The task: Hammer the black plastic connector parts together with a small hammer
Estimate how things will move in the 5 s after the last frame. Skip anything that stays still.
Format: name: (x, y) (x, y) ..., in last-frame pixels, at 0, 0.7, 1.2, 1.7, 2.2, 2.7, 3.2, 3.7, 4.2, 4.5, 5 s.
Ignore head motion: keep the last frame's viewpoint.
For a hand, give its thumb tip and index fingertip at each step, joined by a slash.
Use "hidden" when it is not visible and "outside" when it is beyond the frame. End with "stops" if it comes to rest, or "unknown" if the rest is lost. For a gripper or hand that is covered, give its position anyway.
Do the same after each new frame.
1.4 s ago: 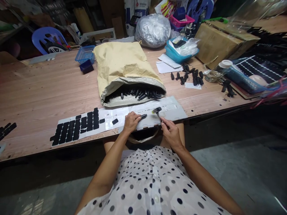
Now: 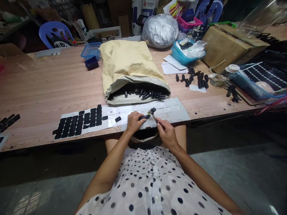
small hammer with yellow and black head: (155, 118) (154, 118) (181, 107) (186, 102) (185, 102) (185, 102) (179, 107) (155, 121) (157, 118) (184, 105) (182, 102)
black plastic connector: hidden hidden hidden hidden hidden (143, 113) (147, 118) (145, 118) (148, 117) (148, 116) (153, 132)
left hand: (144, 119)/(145, 116) (143, 119)/(145, 118) (143, 121)/(144, 119) (146, 138)/(145, 134) (126, 95)/(125, 97) (139, 115)/(139, 113) (145, 121)/(145, 118) (146, 120)/(147, 118) (146, 120)/(147, 118) (143, 115)/(144, 120) (148, 130)/(149, 131)
right hand: (157, 123)/(153, 118) (157, 124)/(151, 118) (182, 113)/(178, 108) (186, 107)/(183, 104) (185, 107)/(183, 105) (185, 107)/(185, 104) (178, 113)/(176, 108) (159, 125)/(153, 119) (161, 123)/(156, 117) (185, 109)/(182, 105) (182, 108)/(182, 103)

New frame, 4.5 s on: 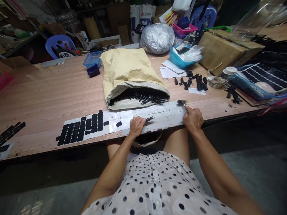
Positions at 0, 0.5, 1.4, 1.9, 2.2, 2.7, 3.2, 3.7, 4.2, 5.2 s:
small hammer with yellow and black head: (185, 107) (183, 105) (181, 105) (182, 105) (184, 105) (157, 121) (153, 124) (184, 106) (184, 103) (183, 104)
black plastic connector: (148, 119) (154, 136) hidden hidden hidden hidden hidden hidden hidden hidden
black plastic connector: hidden hidden (145, 100) (143, 119) (145, 122) (146, 122) (145, 122) (145, 119) (144, 118) hidden
left hand: (144, 119)/(145, 123) (149, 134)/(150, 136) (144, 103)/(144, 102) (142, 121)/(142, 119) (145, 124)/(145, 122) (147, 124)/(147, 122) (148, 123)/(148, 122) (145, 122)/(146, 120) (141, 117)/(144, 118) (147, 138)/(148, 144)
right hand: (186, 112)/(183, 107) (183, 111)/(182, 106) (181, 110)/(181, 106) (182, 111)/(182, 106) (184, 109)/(183, 106) (159, 128)/(155, 120) (157, 131)/(150, 124) (184, 112)/(181, 106) (182, 110)/(183, 105) (182, 110)/(183, 105)

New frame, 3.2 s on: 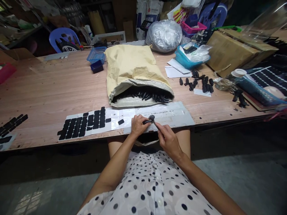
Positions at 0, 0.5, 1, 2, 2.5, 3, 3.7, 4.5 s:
small hammer with yellow and black head: (156, 124) (187, 107) (187, 105) (186, 105) (185, 105) (185, 105) (189, 107) (156, 122)
black plastic connector: hidden hidden hidden hidden hidden (143, 103) (146, 119) (148, 120)
left hand: (149, 123)/(149, 121) (147, 121)/(148, 119) (144, 116)/(146, 117) (149, 138)/(148, 143) (142, 96)/(143, 99) (142, 106)/(143, 105) (147, 121)/(147, 119) (148, 121)/(149, 120)
right hand: (159, 131)/(152, 123) (187, 113)/(184, 107) (186, 111)/(186, 106) (185, 111)/(186, 106) (184, 111)/(185, 106) (184, 111)/(185, 106) (186, 113)/(186, 107) (159, 128)/(153, 121)

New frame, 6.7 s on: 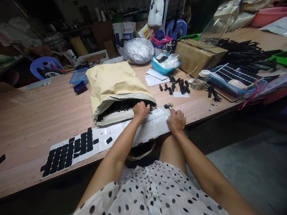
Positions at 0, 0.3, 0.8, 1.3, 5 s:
small hammer with yellow and black head: (170, 110) (170, 110) (172, 110) (152, 131) (172, 108)
black plastic connector: hidden (144, 108) (140, 133) (141, 132) hidden
left hand: (147, 106)/(144, 107) (143, 112)/(141, 113) (139, 134)/(139, 132) (140, 134)/(141, 132) unknown
right hand: (171, 115)/(171, 110) (171, 115)/(171, 110) (174, 115)/(173, 110) (154, 135)/(151, 129) (164, 113)/(165, 113)

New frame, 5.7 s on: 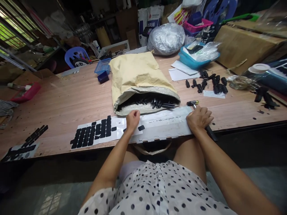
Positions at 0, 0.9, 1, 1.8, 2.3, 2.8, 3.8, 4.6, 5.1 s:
small hammer with yellow and black head: (195, 107) (192, 108) (192, 108) (192, 107) (192, 107) (192, 107) (192, 107) (196, 109) (170, 124)
black plastic connector: hidden (136, 107) (136, 107) (147, 114) (155, 121) (154, 123) (152, 123) (155, 123) (159, 124)
left hand: (138, 115)/(140, 117) (136, 106)/(134, 105) (137, 106)/(134, 105) (148, 120)/(147, 114) (152, 125)/(152, 122) (149, 128)/(153, 123) (154, 121)/(150, 121) (154, 128)/(155, 123) (155, 125)/(157, 124)
right hand: (193, 112)/(193, 109) (191, 111)/(191, 109) (191, 111)/(191, 109) (191, 111)/(191, 108) (191, 111)/(191, 108) (190, 111)/(191, 108) (191, 111)/(191, 108) (196, 113)/(195, 111) (172, 130)/(167, 121)

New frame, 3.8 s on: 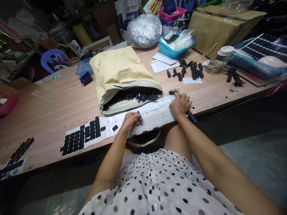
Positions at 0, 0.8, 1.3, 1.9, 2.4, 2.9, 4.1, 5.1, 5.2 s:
small hammer with yellow and black head: (176, 96) (180, 98) (156, 115) (154, 114) (156, 113) (161, 119) stops
black plastic connector: (140, 117) (144, 117) (148, 117) (148, 116) (147, 116) (144, 117) stops
left hand: (142, 115)/(138, 115) (143, 122)/(144, 117) (144, 119)/(146, 118) (144, 119)/(146, 118) (143, 118)/(145, 118) (140, 117)/(142, 120) (142, 116)/(140, 117) (143, 120)/(144, 118) (143, 120)/(144, 118)
right hand: (175, 100)/(175, 97) (180, 101)/(179, 99) (158, 120)/(153, 113) (158, 122)/(150, 113) (161, 120)/(153, 112) (162, 123)/(157, 115) stops

